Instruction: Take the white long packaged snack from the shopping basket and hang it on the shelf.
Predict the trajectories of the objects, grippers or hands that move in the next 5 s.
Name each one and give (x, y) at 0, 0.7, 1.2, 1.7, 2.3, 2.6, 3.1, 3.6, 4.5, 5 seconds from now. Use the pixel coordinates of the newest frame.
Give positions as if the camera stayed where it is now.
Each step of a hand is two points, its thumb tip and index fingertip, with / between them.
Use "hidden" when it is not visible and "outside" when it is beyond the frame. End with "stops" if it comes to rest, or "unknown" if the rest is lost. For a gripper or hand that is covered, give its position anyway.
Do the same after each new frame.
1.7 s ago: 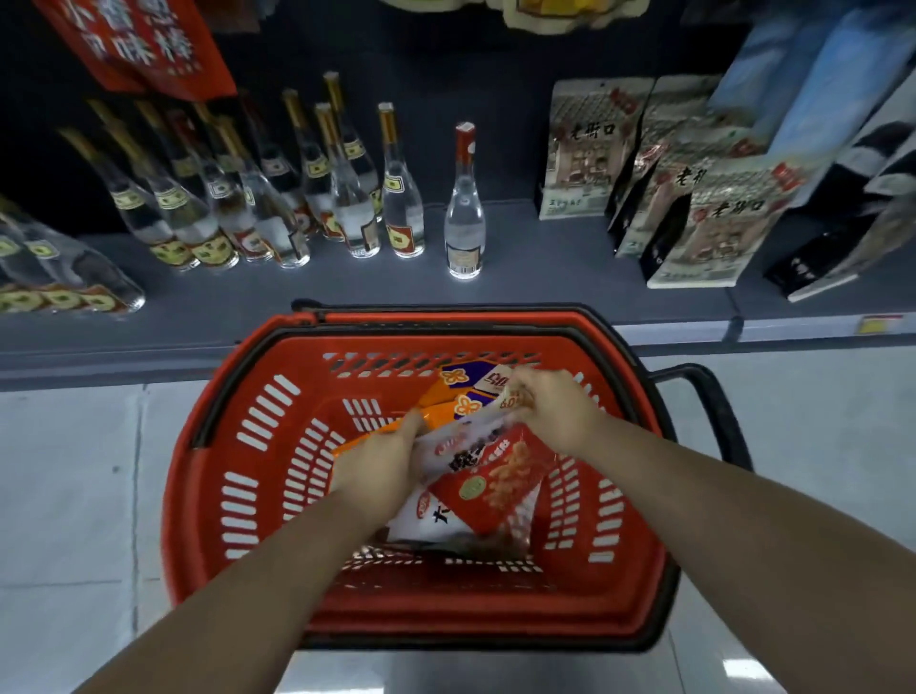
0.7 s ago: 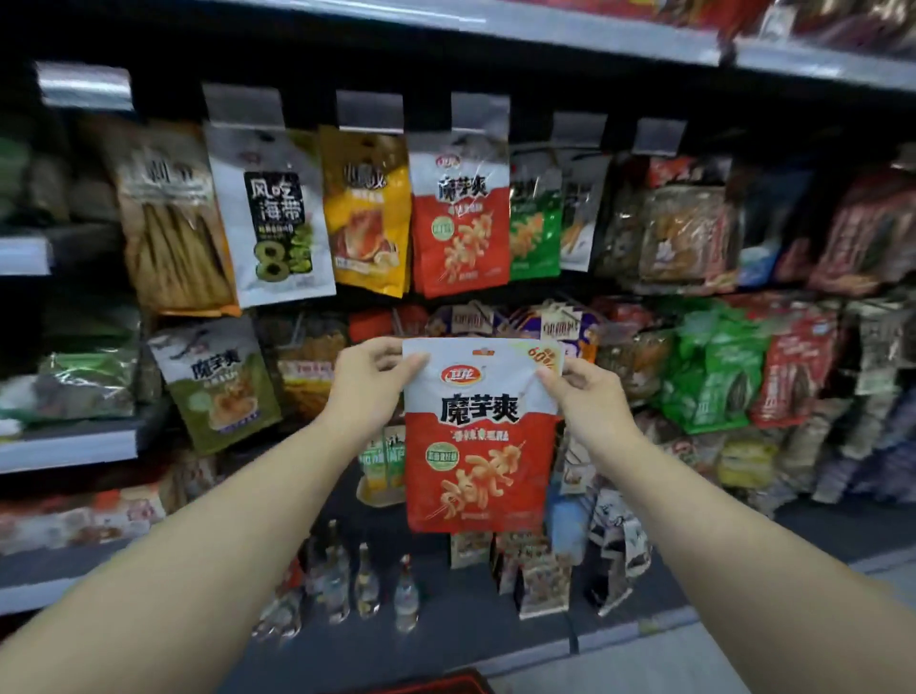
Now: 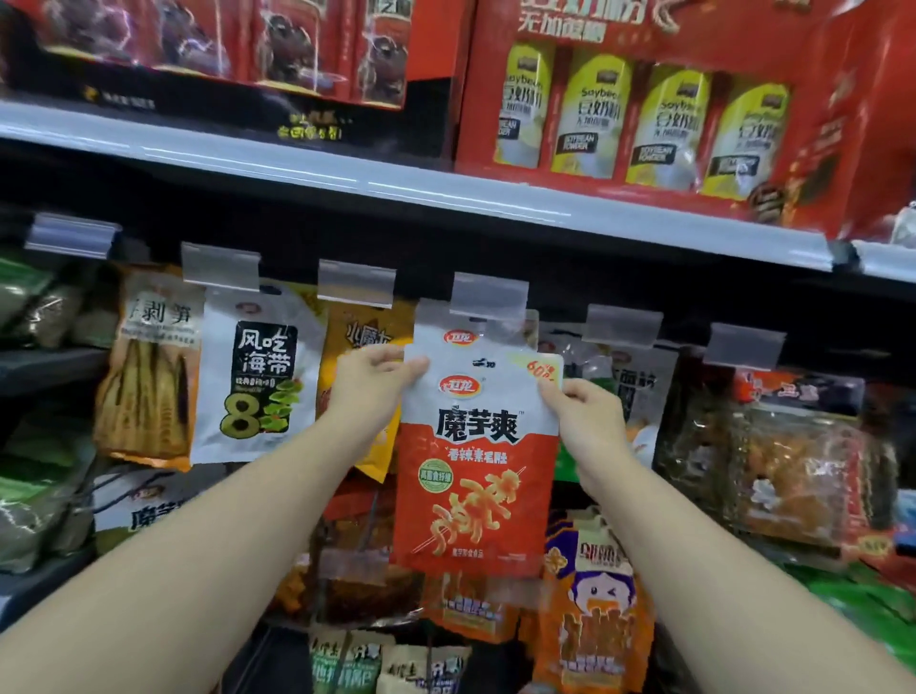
red and white konjac snack pouch: (477, 461) (469, 400) stops
left hand: (427, 354)/(419, 354) (427, 304)/(424, 301) (430, 316)/(424, 319) (397, 407)/(381, 391) (282, 678)/(279, 646) outside outside outside outside outside
right hand: (539, 378)/(543, 405) (528, 325)/(525, 345) (524, 336)/(527, 352) (526, 408)/(542, 402) (421, 693)/(442, 659) outside outside outside outside outside

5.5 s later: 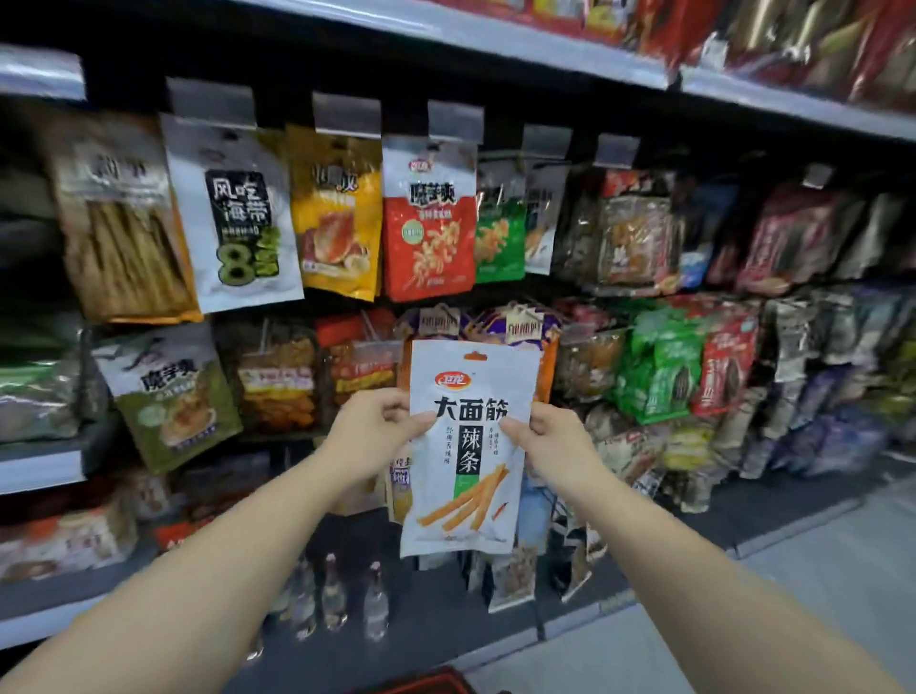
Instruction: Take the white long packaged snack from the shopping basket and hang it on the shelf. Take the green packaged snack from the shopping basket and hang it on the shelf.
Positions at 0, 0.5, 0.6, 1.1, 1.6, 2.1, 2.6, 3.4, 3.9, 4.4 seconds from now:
long white spicy strip packet: (468, 446) (556, 349) (576, 326) (613, 259) (588, 228) (570, 235) (540, 235) stops
left hand: (434, 414)/(430, 422) (522, 314)/(516, 322) (544, 295)/(531, 293) (587, 237)/(595, 201) (575, 199)/(573, 158) (560, 199)/(550, 166) (536, 200)/(520, 202) (498, 294)/(486, 280) (390, 505)/(383, 489) outside
right hand: (505, 419)/(491, 415) (580, 324)/(565, 320) (594, 303)/(585, 303) (618, 239)/(628, 197) (610, 197)/(619, 162) (595, 204)/(598, 167) (583, 220)/(570, 197) (547, 294)/(542, 283) (485, 480)/(486, 468) outside/(444, 681)

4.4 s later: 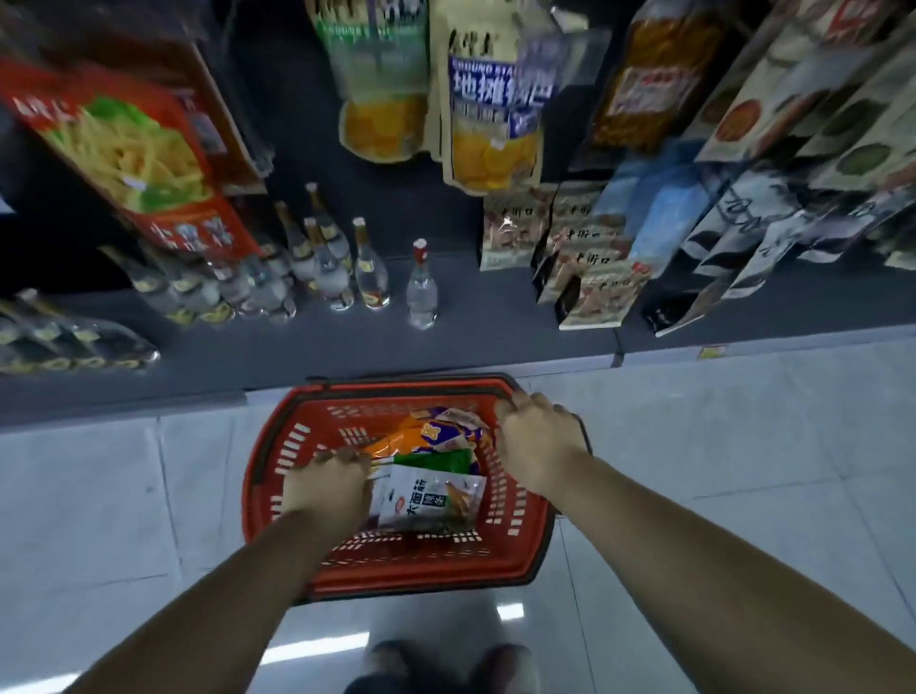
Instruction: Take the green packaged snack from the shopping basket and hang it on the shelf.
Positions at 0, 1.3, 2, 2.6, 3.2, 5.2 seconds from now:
long white spicy strip packet: (432, 495) (438, 460) (615, 181) hidden hidden hidden
left hand: (376, 474)/(367, 458) (416, 469)/(417, 473) (491, 92)/(457, 163) unknown
right hand: (505, 431)/(503, 400) (450, 449)/(449, 443) (758, 71)/(723, 53) unknown

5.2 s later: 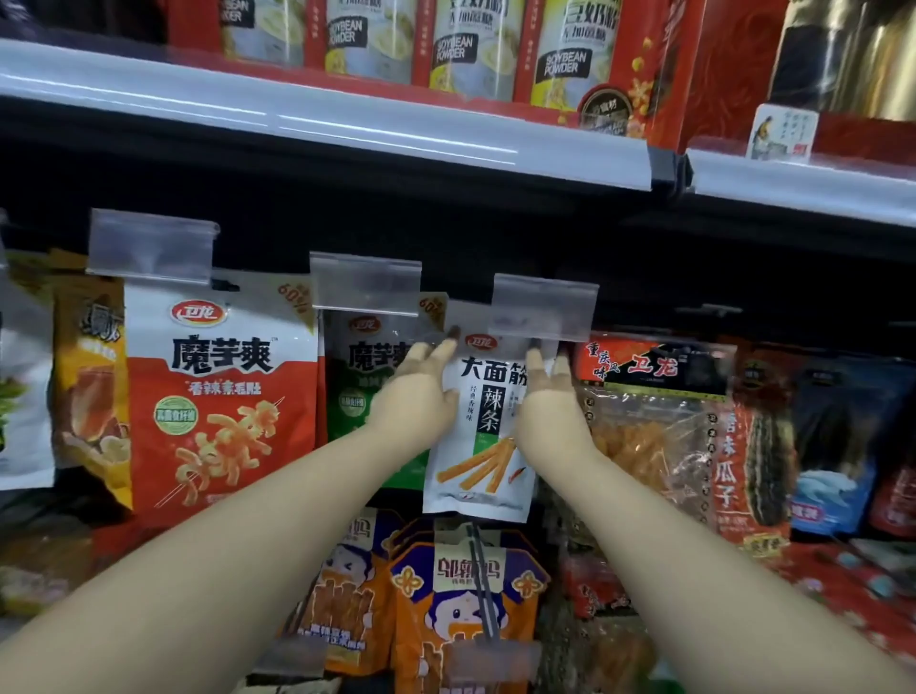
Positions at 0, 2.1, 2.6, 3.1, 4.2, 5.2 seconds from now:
long white spicy strip packet: (490, 412) hidden hidden hidden hidden (543, 385)
right hand: (537, 410)/(541, 347) outside outside outside outside outside

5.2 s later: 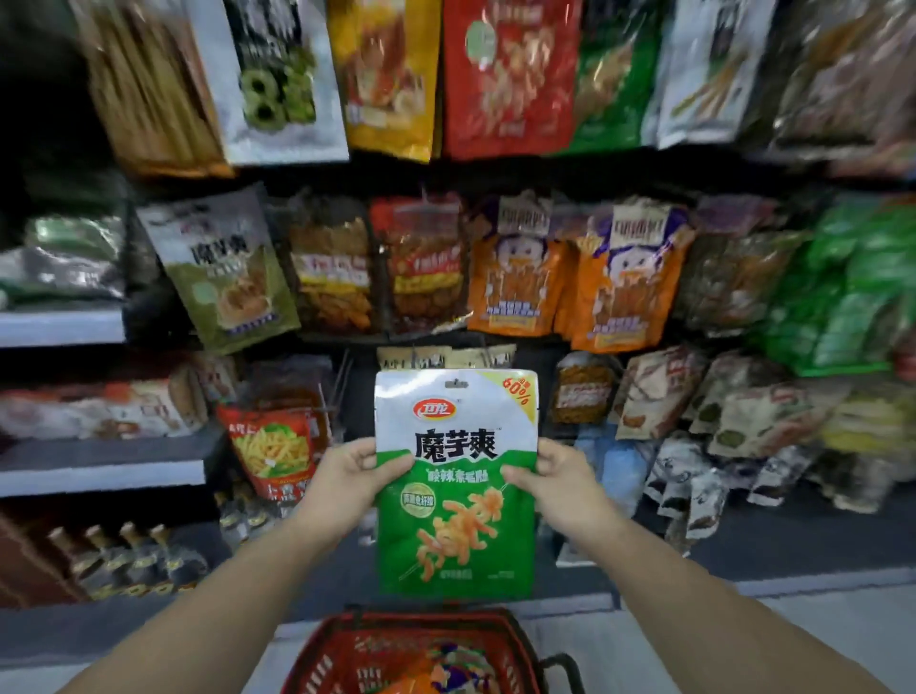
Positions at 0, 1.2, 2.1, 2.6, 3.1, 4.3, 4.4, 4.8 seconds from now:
green and white konjac snack pouch: (457, 482) (576, 122) (673, 16) outside (665, 5) (603, 59) (602, 54) (614, 44)
left hand: (411, 465)/(416, 452) (515, 66)/(470, 19) outside outside outside (568, 28)/outside (566, 39)/outside (581, 54)/outside
right hand: (503, 475)/(498, 453) (647, 91)/(709, 1) outside outside outside (651, 41)/(647, 0) (651, 48)/outside (649, 63)/(651, 16)

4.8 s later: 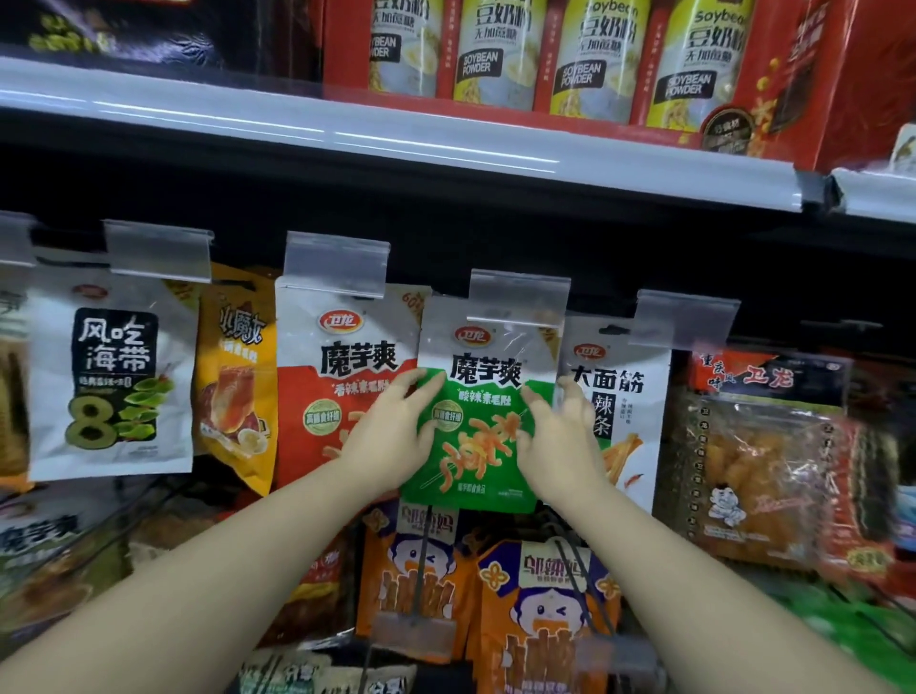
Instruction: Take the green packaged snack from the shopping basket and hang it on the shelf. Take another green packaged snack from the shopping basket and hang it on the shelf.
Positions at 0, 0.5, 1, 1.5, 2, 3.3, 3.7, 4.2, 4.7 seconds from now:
left hand: (436, 416)/(443, 361) (342, 530)/(341, 472) outside outside outside outside outside outside outside
right hand: (521, 428)/(526, 378) (437, 548)/(441, 486) outside outside outside outside outside outside outside

